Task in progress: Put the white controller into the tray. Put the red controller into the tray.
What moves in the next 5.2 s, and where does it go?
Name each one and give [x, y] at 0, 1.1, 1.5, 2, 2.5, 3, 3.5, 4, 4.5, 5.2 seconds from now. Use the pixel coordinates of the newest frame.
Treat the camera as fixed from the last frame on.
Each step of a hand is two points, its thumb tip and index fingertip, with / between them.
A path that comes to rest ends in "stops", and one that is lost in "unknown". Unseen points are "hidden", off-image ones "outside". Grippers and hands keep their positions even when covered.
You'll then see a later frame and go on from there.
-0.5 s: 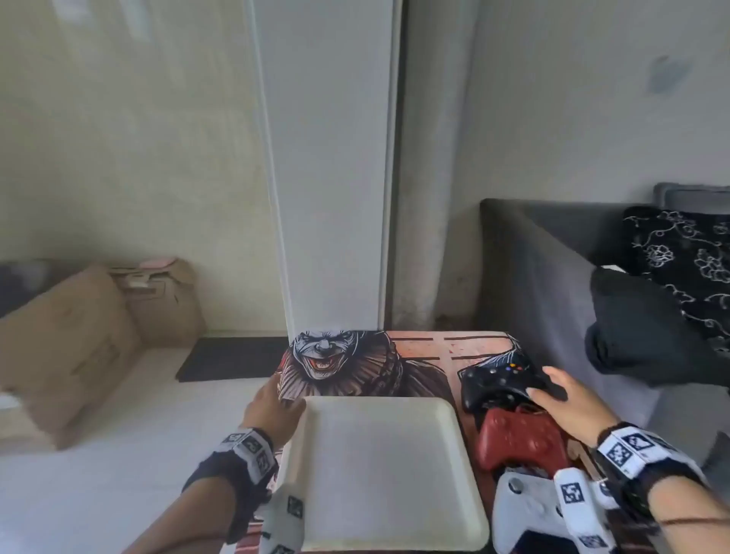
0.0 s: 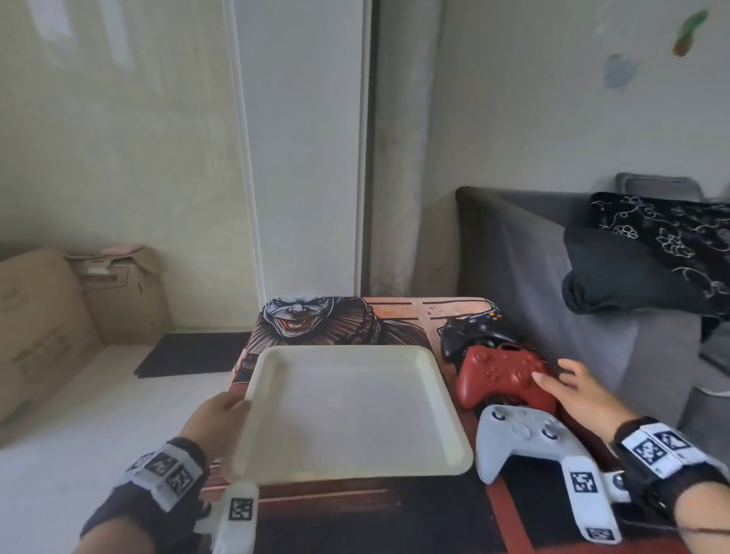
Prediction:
white controller: [529, 435] [390, 367] [299, 362] [306, 371] stops
red controller: [504, 375] [504, 375] [504, 375] [504, 375] [504, 375] [504, 373] [505, 373] [516, 352] [499, 373] [467, 336]
left hand: [249, 403]/[263, 406] [245, 412]/[263, 410] [245, 412]/[264, 422] [243, 411]/[257, 409] [244, 413]/[258, 412] [242, 415]/[258, 413] [243, 413]/[257, 412] [240, 415]/[258, 409] [242, 413]/[259, 415] [241, 413]/[260, 408]
right hand: [535, 377]/[557, 364] [412, 399]/[414, 385] [318, 387]/[338, 371] [321, 393]/[351, 361] [488, 360]/[530, 336] [510, 416]/[539, 399] [508, 409]/[535, 396] [521, 387]/[527, 382] [508, 411]/[547, 394] [467, 377]/[470, 361]

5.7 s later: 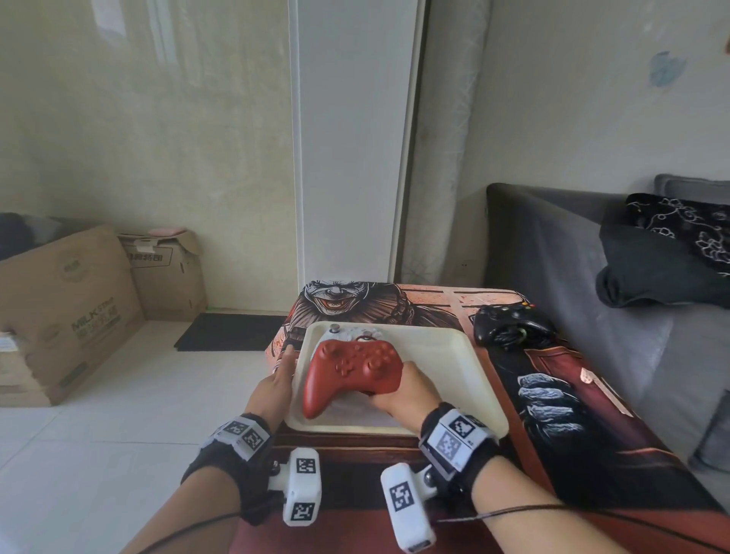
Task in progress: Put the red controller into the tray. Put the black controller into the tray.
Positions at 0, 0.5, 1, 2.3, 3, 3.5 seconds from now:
red controller: [351, 369] [353, 381] stops
black controller: [513, 323] [513, 323] [513, 323] [510, 323] [441, 359] [443, 366]
left hand: [291, 341]/[303, 366] [303, 357]/[313, 371] [295, 369]/[313, 379] [299, 369]/[314, 370] stops
right hand: [365, 401]/[381, 388] [373, 387]/[388, 393] [531, 316]/[541, 335] [536, 326]/[542, 330] [447, 326]/[445, 326] [443, 335]/[437, 337]

